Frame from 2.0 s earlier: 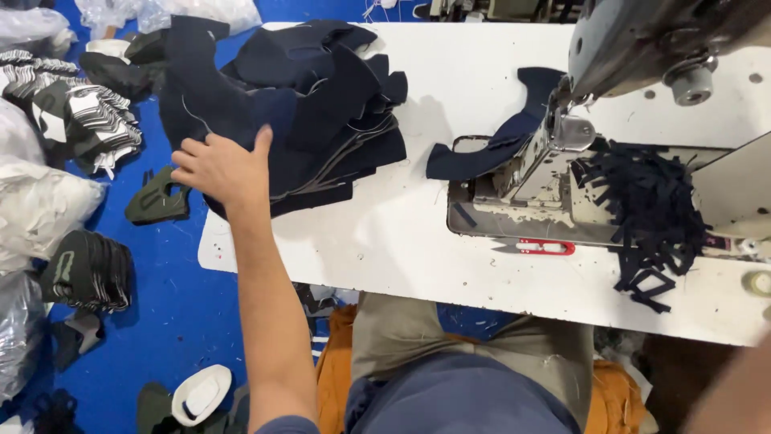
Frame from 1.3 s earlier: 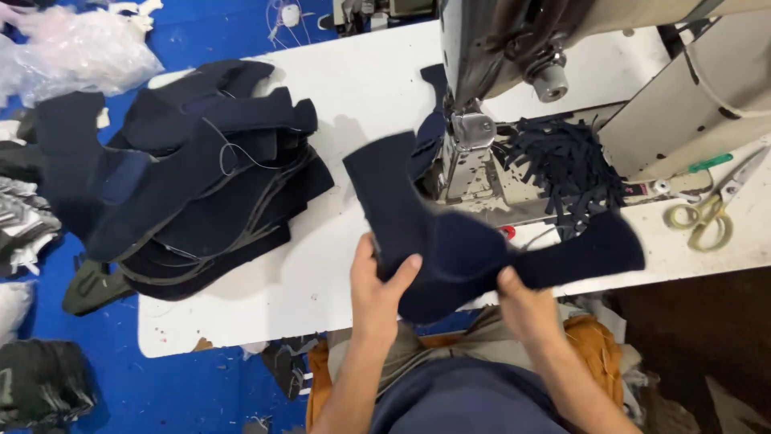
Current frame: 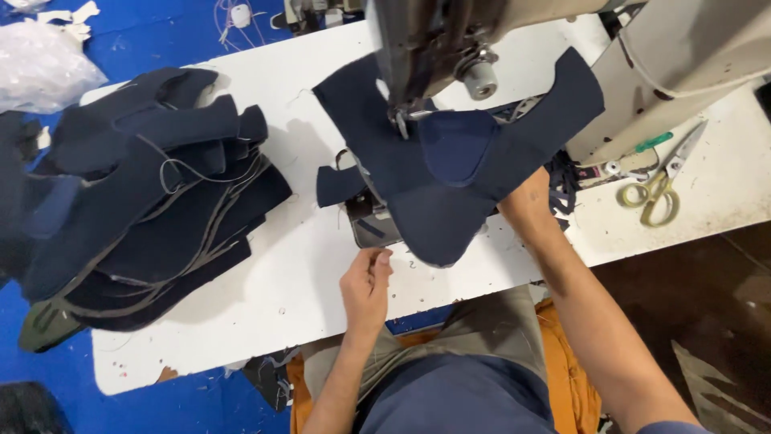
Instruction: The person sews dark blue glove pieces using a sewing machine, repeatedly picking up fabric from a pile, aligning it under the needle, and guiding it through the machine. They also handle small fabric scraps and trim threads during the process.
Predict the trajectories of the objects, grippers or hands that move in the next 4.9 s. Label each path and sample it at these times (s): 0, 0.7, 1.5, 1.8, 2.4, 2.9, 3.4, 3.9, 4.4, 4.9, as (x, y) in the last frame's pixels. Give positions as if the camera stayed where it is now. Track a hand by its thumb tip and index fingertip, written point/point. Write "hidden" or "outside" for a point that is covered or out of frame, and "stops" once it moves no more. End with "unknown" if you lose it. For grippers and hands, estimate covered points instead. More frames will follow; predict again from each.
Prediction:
navy fabric piece with blue patch: (452, 175) (452, 175) (452, 175) (452, 175) (452, 175) (418, 170) (416, 169) (413, 171) stops
small dark fabric strip: hidden (422, 268) (429, 268) (421, 266) (393, 263) (386, 161) (396, 154) (396, 154) hidden hidden
left hand: (382, 255)/(386, 255) (400, 269)/(402, 259) (416, 273)/(420, 261) (410, 265)/(409, 258) (386, 269)/(387, 264) (378, 162)/(376, 161) (389, 155)/(386, 153) (389, 158)/(377, 157) (376, 142)/(350, 130) (376, 141)/(349, 131)
right hand: (498, 169)/(497, 142) (442, 267)/(439, 265) (435, 267)/(432, 266) (431, 270)/(431, 262) (465, 250)/(464, 240) (417, 180)/(409, 147) (417, 189)/(413, 158) (415, 186)/(404, 155) (416, 169)/(394, 142) (431, 157)/(399, 140)

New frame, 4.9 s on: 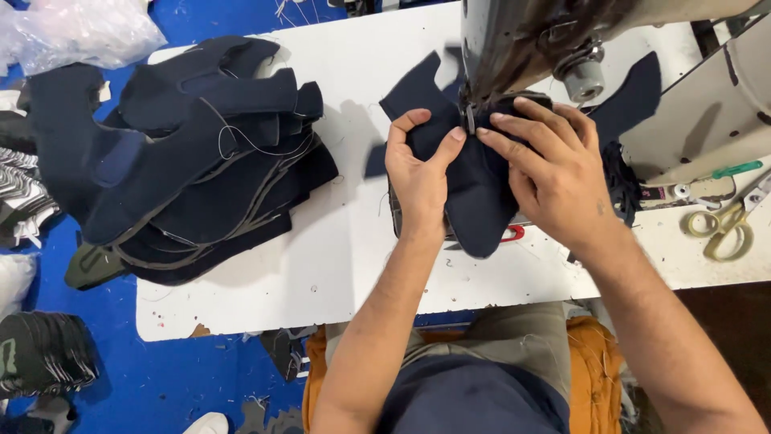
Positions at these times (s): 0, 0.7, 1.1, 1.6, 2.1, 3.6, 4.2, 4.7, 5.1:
navy fabric piece with blue patch: (479, 163) (508, 170) (512, 163) stops
navy fabric piece: (376, 160) (376, 160) (376, 160) outside outside hidden hidden hidden hidden
red thread snips: (512, 233) hidden hidden (648, 88) hidden (532, 240) stops
small dark fabric strip: hidden hidden hidden hidden hidden (487, 260) (485, 261) (483, 263) (430, 233)
left hand: (457, 130)/(429, 116) (459, 139)/(434, 125) (424, 183)/(447, 196) (439, 52)/(460, 59) outside/(457, 15) (486, 268)/(483, 260) (478, 262)/(474, 253) (474, 266)/(476, 259) (422, 237)/(425, 229)
right hand: (517, 154)/(486, 132) (765, 170)/outside (511, 256)/(501, 237) (648, 106)/(673, 86) (558, 77)/(558, 56) (491, 271)/(486, 266) (495, 267)/(492, 261) (494, 269)/(493, 260) (571, 222)/(558, 224)

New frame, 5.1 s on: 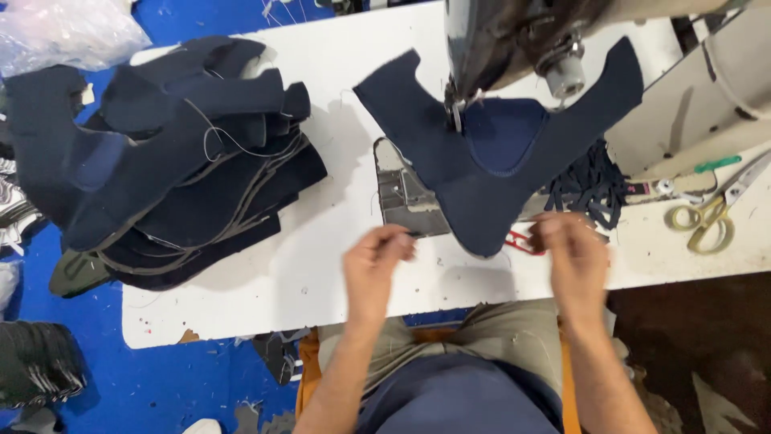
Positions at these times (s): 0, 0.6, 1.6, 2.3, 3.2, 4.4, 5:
navy fabric piece with blue patch: (494, 163) (466, 154) (461, 149) (495, 152) (497, 159) stops
small dark fabric strip: (413, 235) (454, 143) hidden hidden hidden hidden hidden
small dark fabric strip: hidden hidden hidden hidden (483, 253) (475, 264) (471, 267)
left hand: (405, 239)/(408, 231) (443, 145)/(441, 145) (440, 130)/(419, 113) (455, 129)/(434, 112) (460, 271)/(455, 256) (469, 267)/(469, 258) (462, 268)/(463, 263)
right hand: (550, 223)/(538, 225) (468, 172)/(472, 155) (469, 160)/(464, 133) outside (499, 255)/(501, 246) (488, 274)/(487, 261) (482, 269)/(480, 266)

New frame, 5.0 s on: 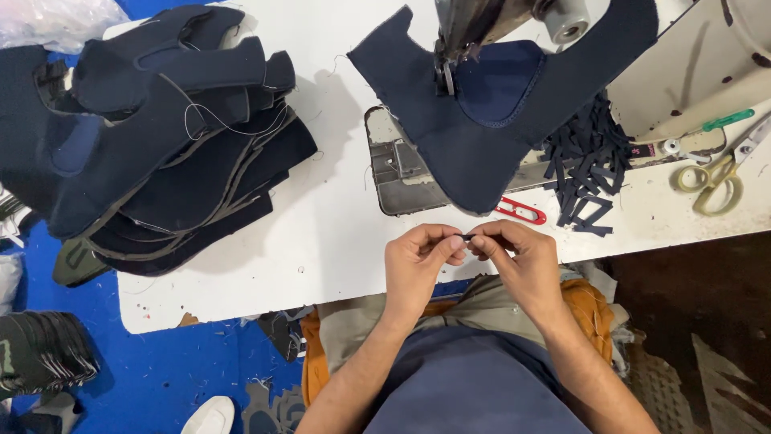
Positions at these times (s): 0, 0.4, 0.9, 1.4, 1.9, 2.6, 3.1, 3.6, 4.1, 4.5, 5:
navy fabric piece with blue patch: (488, 121) (488, 121) (469, 93) (456, 96) (462, 97) (487, 102) (488, 112) stops
small dark fabric strip: (466, 237) (457, 235) (451, 107) (442, 101) hidden hidden hidden hidden hidden hidden hidden
left hand: (457, 239)/(458, 233) (440, 234)/(442, 231) (438, 106)/(435, 102) (429, 103)/(429, 103) (427, 100)/(405, 92) (436, 81)/(412, 68) (396, 217)/(384, 204) (418, 233)/(411, 224) (462, 249)/(458, 241) (467, 251)/(466, 239) (444, 239)/(444, 233)
right hand: (477, 239)/(476, 235) (487, 225)/(483, 231) (461, 141)/(465, 123) (454, 149)/(460, 105) (454, 140)/(452, 98) outside (567, 110)/(566, 89) (530, 175)/(526, 166) (479, 240)/(478, 240) (481, 240)/(476, 235) (479, 238)/(478, 229)

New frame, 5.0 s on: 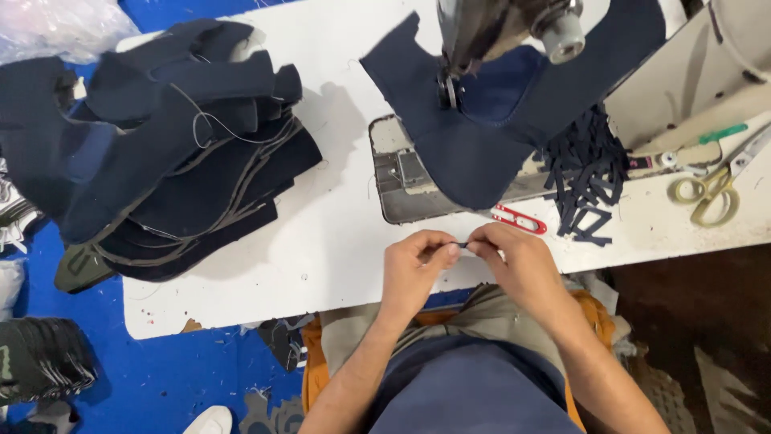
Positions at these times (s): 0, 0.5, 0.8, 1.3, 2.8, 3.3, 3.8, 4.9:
navy fabric piece with blue patch: (492, 118) (471, 108) (469, 108) (464, 106) (484, 101) (399, 48) (366, 133) (366, 133)
navy fabric piece with blue patch: (87, 169) (87, 169) (87, 169) (87, 169) (87, 169) (87, 169) (87, 169) (495, 211)
small dark fabric strip: (461, 245) (451, 118) (450, 109) hidden hidden hidden hidden hidden
left hand: (448, 246)/(448, 241) (437, 117)/(434, 116) (437, 110)/(434, 111) (431, 114)/(411, 102) (427, 94)/(429, 94) (420, 57)/(417, 63) (97, 138)/(27, 146) (438, 169)/(436, 160)
right hand: (481, 246)/(481, 237) (458, 144)/(467, 134) (458, 143)/(472, 126) (456, 144)/(452, 111) unknown

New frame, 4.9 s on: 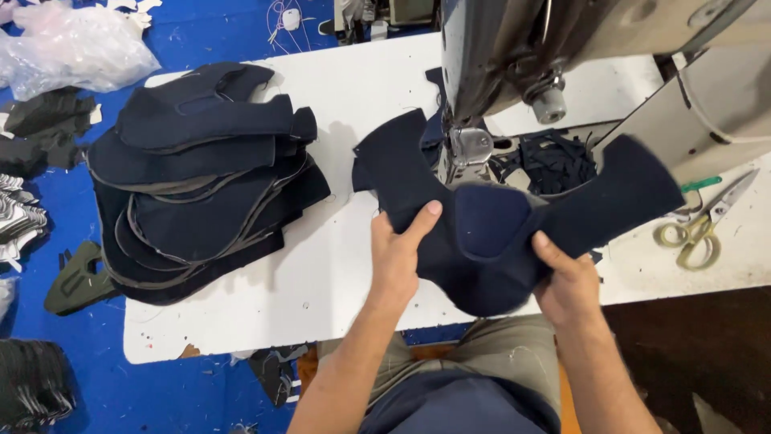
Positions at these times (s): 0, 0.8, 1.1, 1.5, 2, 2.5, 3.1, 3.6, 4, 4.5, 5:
navy fabric piece with blue patch: (488, 247) (490, 188) (490, 188) (490, 188) (490, 188) (490, 188) (490, 188) (467, 189) (461, 187) (461, 190) (457, 192)
small dark fabric strip: hidden hidden hidden hidden (460, 275) (462, 266) (459, 278) (436, 173) (445, 172) (445, 161) hidden
left hand: (437, 208)/(435, 200) (413, 256)/(414, 253) (418, 254)/(417, 253) (419, 261)/(417, 257) (448, 275)/(444, 271) (452, 275)/(459, 264) (451, 279)/(449, 277) (423, 177)/(421, 175) (433, 175)/(429, 171) (435, 163)/(433, 160) (432, 161)/(398, 145)
right hand: (536, 239)/(539, 210) (558, 186)/(563, 169) (552, 175)/(561, 165) (555, 197)/(564, 186) (475, 283)/(474, 280) (470, 279)/(464, 271) (468, 282)/(471, 271) (477, 186)/(469, 154) (465, 206)/(461, 169) (459, 209)/(461, 171) (460, 200)/(454, 161)

